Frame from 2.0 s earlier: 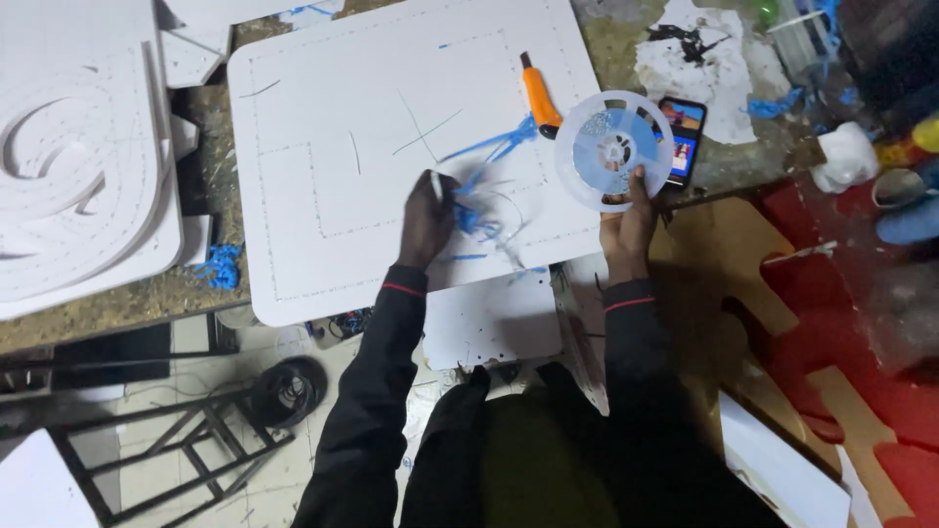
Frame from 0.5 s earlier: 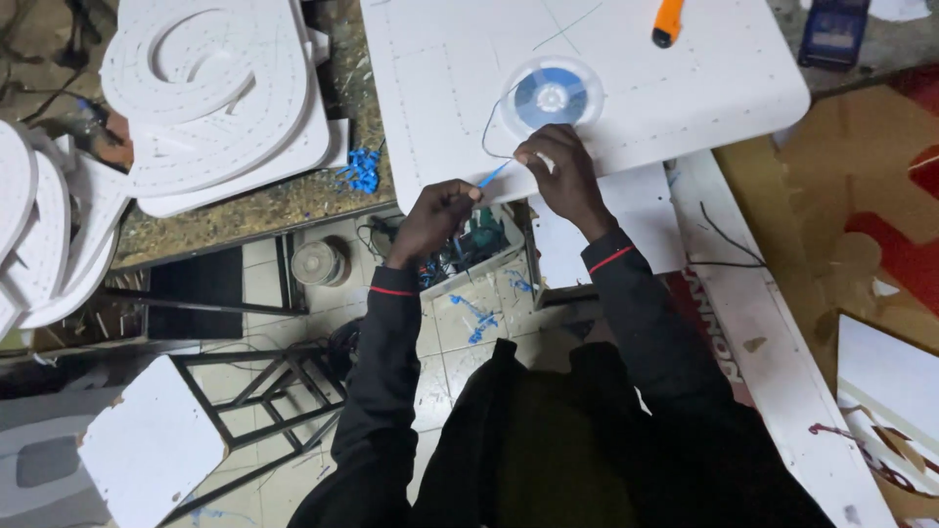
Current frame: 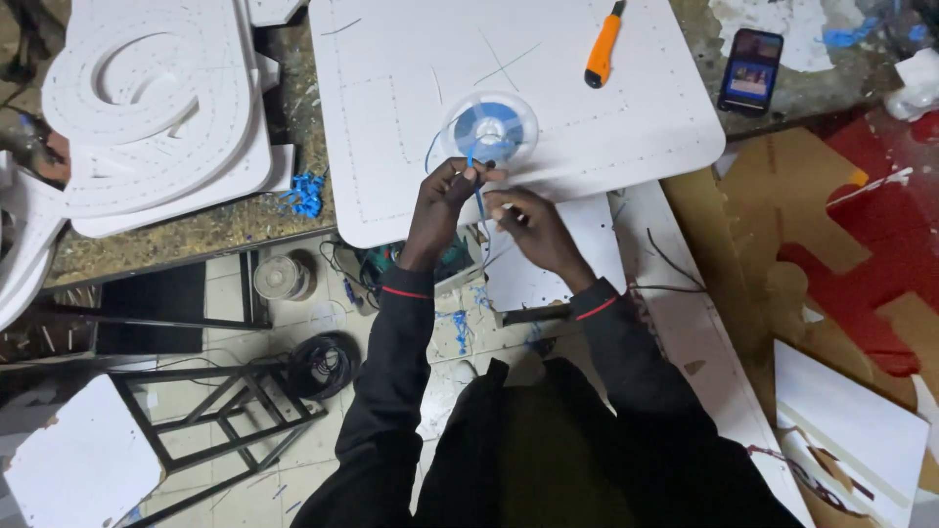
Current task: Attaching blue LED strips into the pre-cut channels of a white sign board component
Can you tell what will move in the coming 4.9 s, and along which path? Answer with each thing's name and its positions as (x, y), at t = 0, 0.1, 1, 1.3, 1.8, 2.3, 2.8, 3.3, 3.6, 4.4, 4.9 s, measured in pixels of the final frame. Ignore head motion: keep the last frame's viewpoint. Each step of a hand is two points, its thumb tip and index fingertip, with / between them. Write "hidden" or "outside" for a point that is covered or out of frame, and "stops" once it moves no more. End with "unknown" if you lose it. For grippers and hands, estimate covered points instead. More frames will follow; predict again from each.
thin white LED strip with blue backing: (478, 191) (485, 165) (403, 170) (444, 163) (507, 146) (434, 144) (454, 125) (522, 134) (541, 115) (425, 168) (463, 153)
tangled blue backing tape: hidden hidden hidden hidden hidden hidden hidden hidden hidden (375, 315) (403, 285)
left hand: (477, 165)/(490, 163) (493, 170)/(505, 165) (401, 183)/(409, 199) (439, 189)/(444, 181) (505, 157)/(507, 173) (432, 155)/(445, 163) (417, 155)/(429, 168) (514, 138)/(521, 154) (499, 153)/(510, 169) (413, 179)/(420, 197) (458, 162)/(467, 180)
right hand: (493, 209)/(483, 200) (485, 212)/(479, 207) (401, 180)/(393, 170) (471, 136)/(476, 130) (511, 122)/(513, 139) (425, 144)/(422, 160) (495, 69)/(479, 68) (525, 118)/(515, 136) (593, 72)/(573, 69) (441, 164)/(431, 167) (464, 163)/(456, 159)

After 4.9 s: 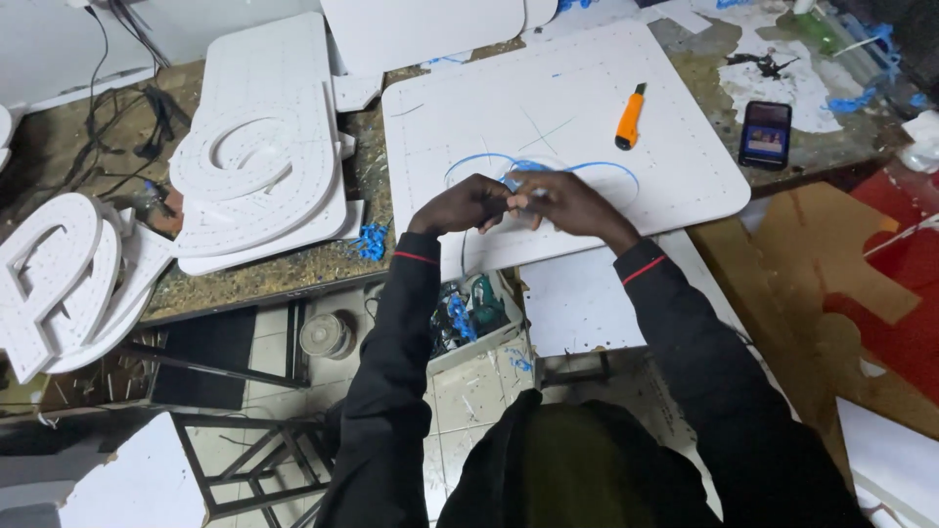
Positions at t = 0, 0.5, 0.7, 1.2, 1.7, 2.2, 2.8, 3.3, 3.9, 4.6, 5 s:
thin white LED strip with blue backing: (514, 195) (525, 180) (508, 182) (458, 209) (524, 192) (491, 198) (526, 195) (511, 184) (532, 179) (502, 197) (497, 219)
tangled blue backing tape: (458, 311) (435, 303) (425, 299) (402, 291) (457, 255) (457, 254) (500, 248) (480, 236) (455, 274) (455, 281) (459, 267)
left hand: (508, 204)/(516, 218) (476, 215)/(484, 229) (439, 225)/(445, 243) (435, 218)/(437, 233) (483, 203)/(484, 214) (471, 207)/(475, 213) (480, 214)/(484, 203) (438, 226)/(443, 207) (463, 214)/(479, 223) (459, 218)/(465, 238) (476, 201)/(484, 217)
right hand: (515, 202)/(508, 200) (583, 142)/(578, 142) (585, 135)/(575, 120) (485, 201)/(477, 201) (563, 176)/(553, 158) (508, 192)/(506, 193) (568, 179)/(568, 178) (564, 150)/(562, 152) (599, 146)/(596, 135) (550, 188)/(542, 181) (546, 222)/(534, 195)

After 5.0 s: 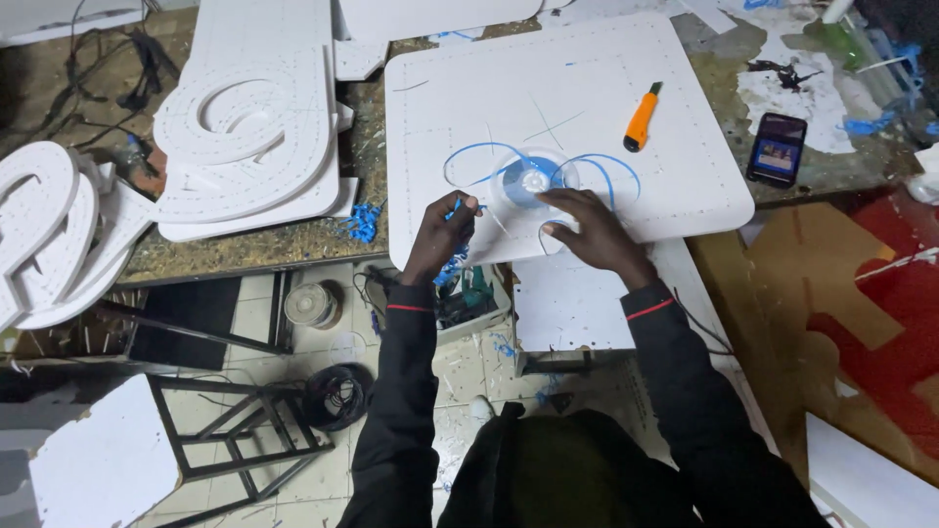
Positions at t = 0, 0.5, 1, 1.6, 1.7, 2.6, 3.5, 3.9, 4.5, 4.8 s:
thin white LED strip with blue backing: (496, 220) (477, 221) (483, 251) (443, 242) (457, 241) (542, 194) (586, 218) (564, 195) (511, 197) (513, 203)
tangled blue backing tape: (452, 265) (464, 269) (463, 287) hidden hidden hidden hidden hidden hidden hidden
left hand: (475, 199)/(482, 216) (473, 206)/(480, 218) (475, 255)/(479, 246) (434, 240)/(443, 237) (450, 238)/(455, 235) (359, 224)/(367, 229) (488, 150)/(496, 145) (480, 169)/(487, 153) (470, 143)/(473, 135) (400, 166)/(371, 124)
right hand: (546, 227)/(536, 198) (481, 228)/(481, 236) (488, 251)/(477, 232) (448, 249)/(433, 229) (455, 247)/(443, 225) (602, 172)/(610, 169) (608, 203)/(608, 203) (562, 174)/(561, 171) (508, 176)/(507, 175) (511, 179)/(512, 179)

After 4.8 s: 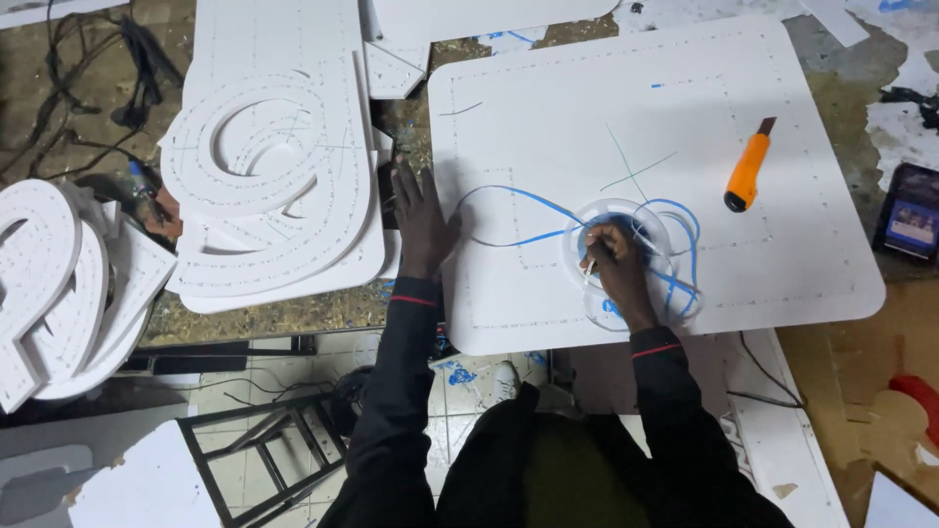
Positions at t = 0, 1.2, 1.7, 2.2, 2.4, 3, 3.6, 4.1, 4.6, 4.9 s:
clear plastic reel of blue LED strip: (616, 245) (599, 245) (506, 239) (458, 245) (458, 245) (458, 245) (464, 240) (439, 232) stops
thin white LED strip with blue backing: (590, 264) (599, 238) (510, 231) (576, 236) (607, 249) (609, 220) (550, 155) (596, 119) (621, 88) (628, 87)
left hand: (460, 218)/(426, 169) (556, 230)/(554, 222) (466, 234)/(470, 225) (562, 246)/(568, 235) (599, 250)/(607, 243) (561, 242)/(572, 230) (462, 110)/(458, 72) (572, 134)/(567, 140) (591, 93)/(580, 102) (598, 92)/(585, 103)
right hand: (589, 237)/(589, 235) (633, 257)/(662, 212) (537, 244)/(545, 224) (589, 238)/(583, 223) (615, 250)/(610, 240) (662, 212)/(655, 205) (648, 138)/(644, 133) (617, 116)/(612, 118) (648, 84)/(646, 81) (657, 91)/(657, 77)

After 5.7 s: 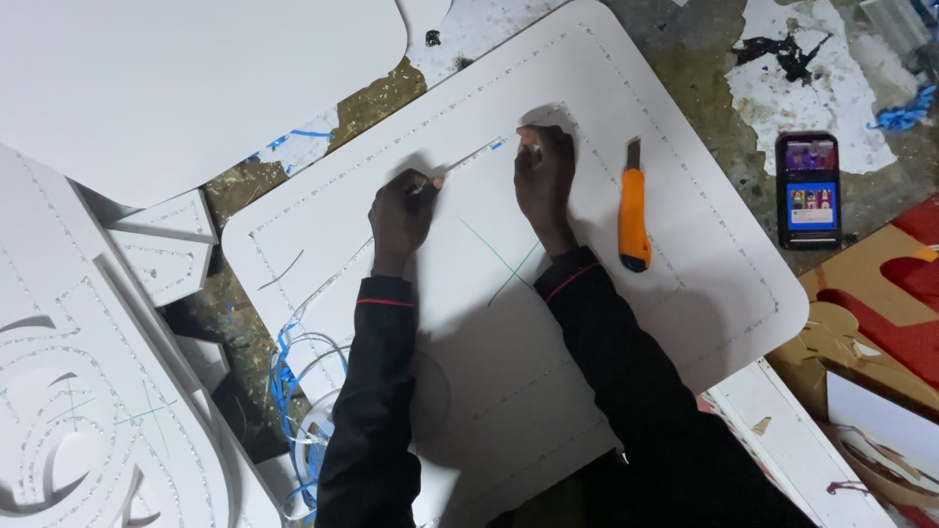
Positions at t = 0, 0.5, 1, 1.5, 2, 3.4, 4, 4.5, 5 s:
right hand: (526, 150)/(515, 130) (516, 148)/(499, 134) (514, 147)/(499, 140) (514, 147)/(499, 138) (516, 148)/(498, 139) (517, 148)/(501, 146) (517, 161)/(497, 148) stops

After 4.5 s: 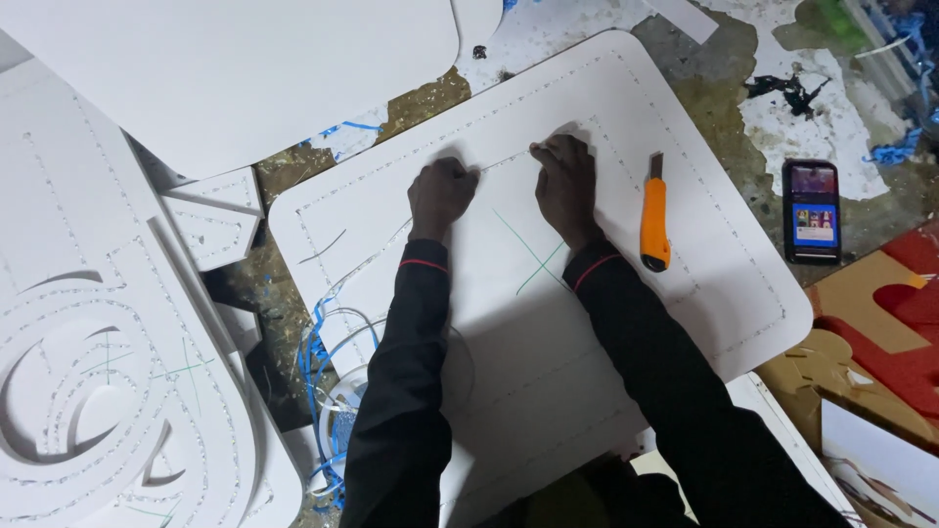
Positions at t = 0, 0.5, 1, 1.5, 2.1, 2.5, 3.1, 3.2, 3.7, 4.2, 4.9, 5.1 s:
clear plastic reel of blue LED strip: (359, 417) (359, 417) (359, 417) (385, 424) stops
thin white LED strip with blue backing: (503, 160) (503, 162) (494, 166) (437, 195) (427, 202) (413, 208) (368, 230) (367, 232) (364, 233) (364, 233) (370, 245) (378, 243)
left hand: (475, 173)/(465, 177) (476, 175)/(466, 177) (477, 175)/(465, 177) (352, 233)/(342, 241) (351, 230)/(337, 242) (352, 232)/(338, 244) (349, 231)/(339, 240) (348, 237)/(337, 239) (348, 268)/(349, 251) (351, 261)/(352, 244) (354, 254)/(377, 268) (355, 230)/(362, 225)
right hand: (546, 164)/(531, 151) (546, 167)/(531, 154) (529, 180)/(512, 156) (525, 184)/(513, 160) (526, 191)/(501, 164) (488, 210)/(471, 181) (412, 248)/(379, 229) (411, 248)/(378, 229) (408, 246)/(379, 229) (404, 244)/(381, 231) (361, 255)/(361, 250) (378, 261)/(375, 249)

